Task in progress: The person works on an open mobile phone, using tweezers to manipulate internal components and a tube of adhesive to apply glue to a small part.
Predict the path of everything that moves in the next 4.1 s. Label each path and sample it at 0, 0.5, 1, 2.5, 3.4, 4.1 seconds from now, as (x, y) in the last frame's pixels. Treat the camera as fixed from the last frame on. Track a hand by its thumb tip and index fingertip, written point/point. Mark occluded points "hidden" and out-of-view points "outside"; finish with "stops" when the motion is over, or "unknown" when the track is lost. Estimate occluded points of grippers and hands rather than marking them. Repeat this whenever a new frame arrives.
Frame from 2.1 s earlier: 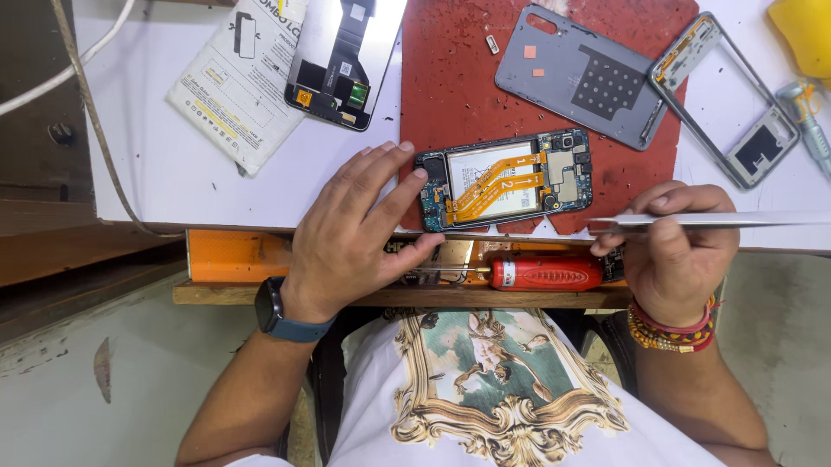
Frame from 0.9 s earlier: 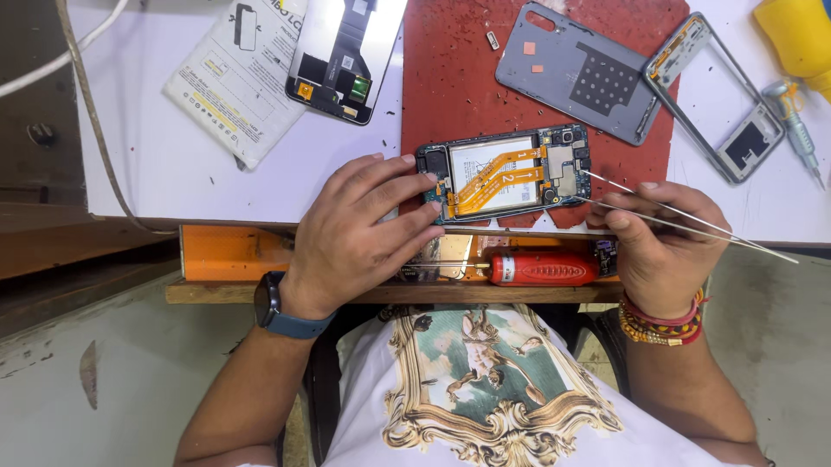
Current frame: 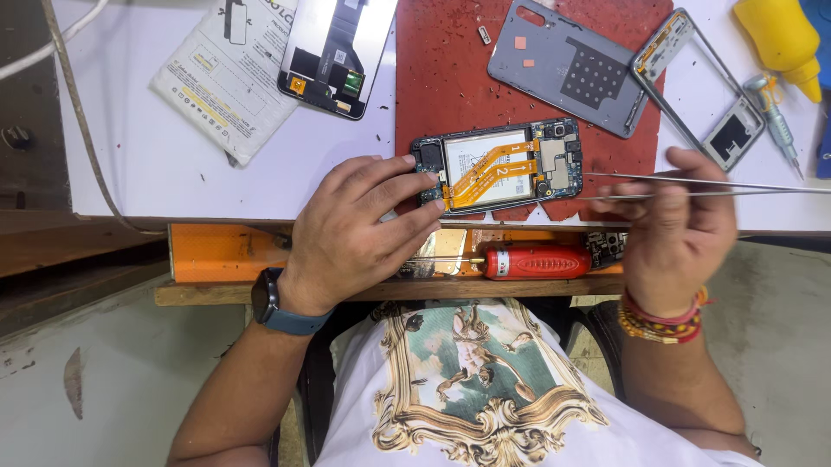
metal tweezers: (708, 187) (668, 167) (656, 157) (703, 222) (587, 265) (627, 116)
left hand: (430, 225)/(436, 205) (432, 226)/(438, 206) (426, 232)/(442, 185) (480, 226)/(483, 203) (477, 222)/(480, 199) (473, 223)/(478, 202)
right hand: (671, 183)/(668, 161) (653, 179)/(665, 166) (653, 175)/(663, 154) (623, 229)/(676, 215) (548, 248)/(592, 251) (651, 147)/(652, 146)

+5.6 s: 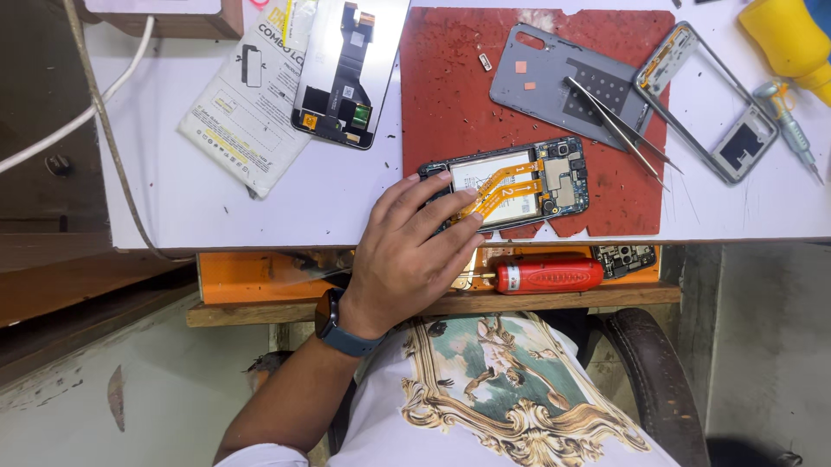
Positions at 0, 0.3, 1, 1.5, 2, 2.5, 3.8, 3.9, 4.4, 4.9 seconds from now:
yellow adhesive tube: hidden hidden (736, 275) (583, 268) (593, 268) (579, 256) (556, 242) (554, 242) (551, 240) (571, 235)
left hand: (475, 242)/(476, 220) (473, 241)/(472, 222) (518, 300)/(520, 270) (526, 320)/(517, 261) (506, 297)/(502, 241) (470, 238)/(466, 190) stops

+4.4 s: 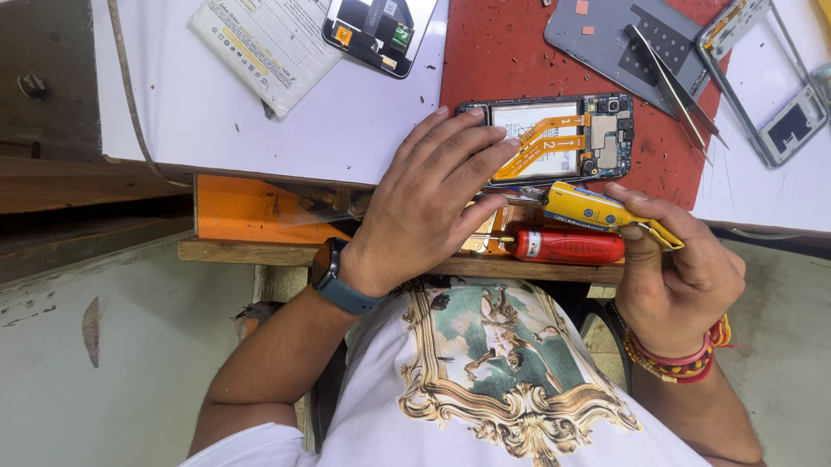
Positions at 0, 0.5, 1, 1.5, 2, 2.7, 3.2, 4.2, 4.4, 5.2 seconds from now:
yellow adhesive tube: (602, 213) (619, 211) (621, 219) (612, 242) (624, 239) (640, 336) (625, 332) (635, 325) (687, 308) (536, 270)
left hand: (506, 206)/(513, 143) (506, 204)/(515, 143) (511, 233)/(511, 227) (495, 299)/(495, 285) (512, 278)/(515, 264) (503, 252)/(503, 241) (503, 260)/(501, 252) (491, 244)/(494, 242) (511, 258)/(518, 243) (556, 309)/(537, 193)
right hand: (625, 210)/(635, 195) (646, 215)/(654, 197) (658, 216)/(644, 202) (648, 230)/(624, 214) (665, 227)/(643, 214) (641, 359)/(691, 360) (629, 347)/(663, 356) (654, 333)/(694, 338) (714, 314)/(733, 296) (540, 295)/(525, 276)

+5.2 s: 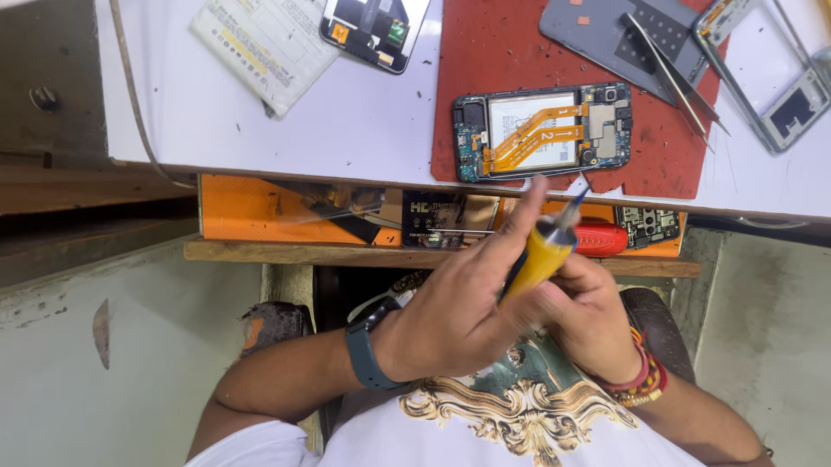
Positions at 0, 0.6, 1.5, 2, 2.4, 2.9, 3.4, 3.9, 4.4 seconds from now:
yellow adhesive tube: (536, 263) (545, 271) (554, 288) (549, 281) (544, 275) (510, 267) (493, 255) (499, 249) (508, 251)
left hand: (555, 301)/(532, 185) (505, 281)/(553, 218) (511, 290)/(564, 244) (501, 289)/(556, 243) (497, 279)/(551, 229) (464, 292)/(526, 245) (463, 274)/(515, 227) (480, 279)/(515, 217) (482, 286)/(524, 222)
right hand: (543, 289)/(527, 270) (669, 244)/(668, 237) (677, 255)/(689, 248) (658, 256)/(672, 250) (649, 248)/(656, 241) (661, 256)/(670, 242) (647, 254)/(659, 240) (654, 233)/(670, 232) (650, 235)/(677, 229)

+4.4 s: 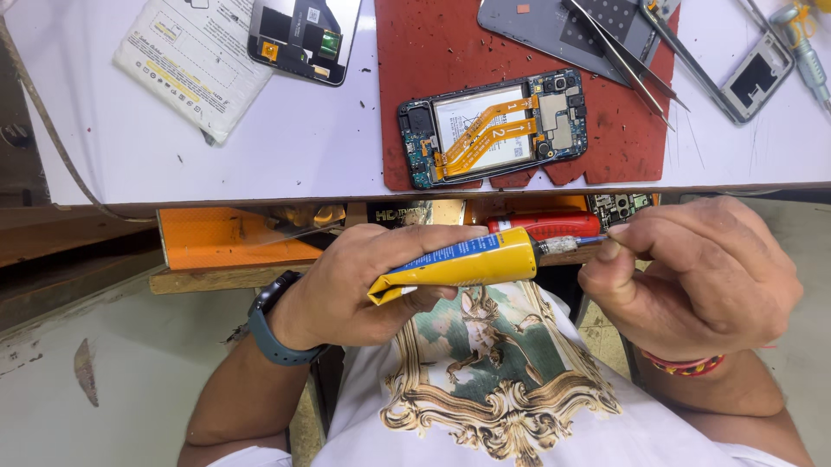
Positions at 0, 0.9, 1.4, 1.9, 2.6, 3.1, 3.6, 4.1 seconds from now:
yellow adhesive tube: (465, 261) (458, 258) (485, 284) (462, 282) (446, 270) (473, 271) (484, 262) (514, 255)
left hand: (443, 297)/(475, 230) (422, 289)/(473, 223) (454, 297)/(487, 235) (432, 292)/(461, 229) (409, 302)/(450, 226) (460, 292)/(495, 254) (465, 275)/(499, 248) (484, 292)/(519, 233)
right hand: (608, 233)/(634, 225) (605, 222)/(620, 215) (592, 228)/(594, 227) (621, 209)/(618, 205) (588, 250)/(593, 231) (551, 304)/(566, 251) (550, 279)/(575, 236) (502, 303)/(495, 221)

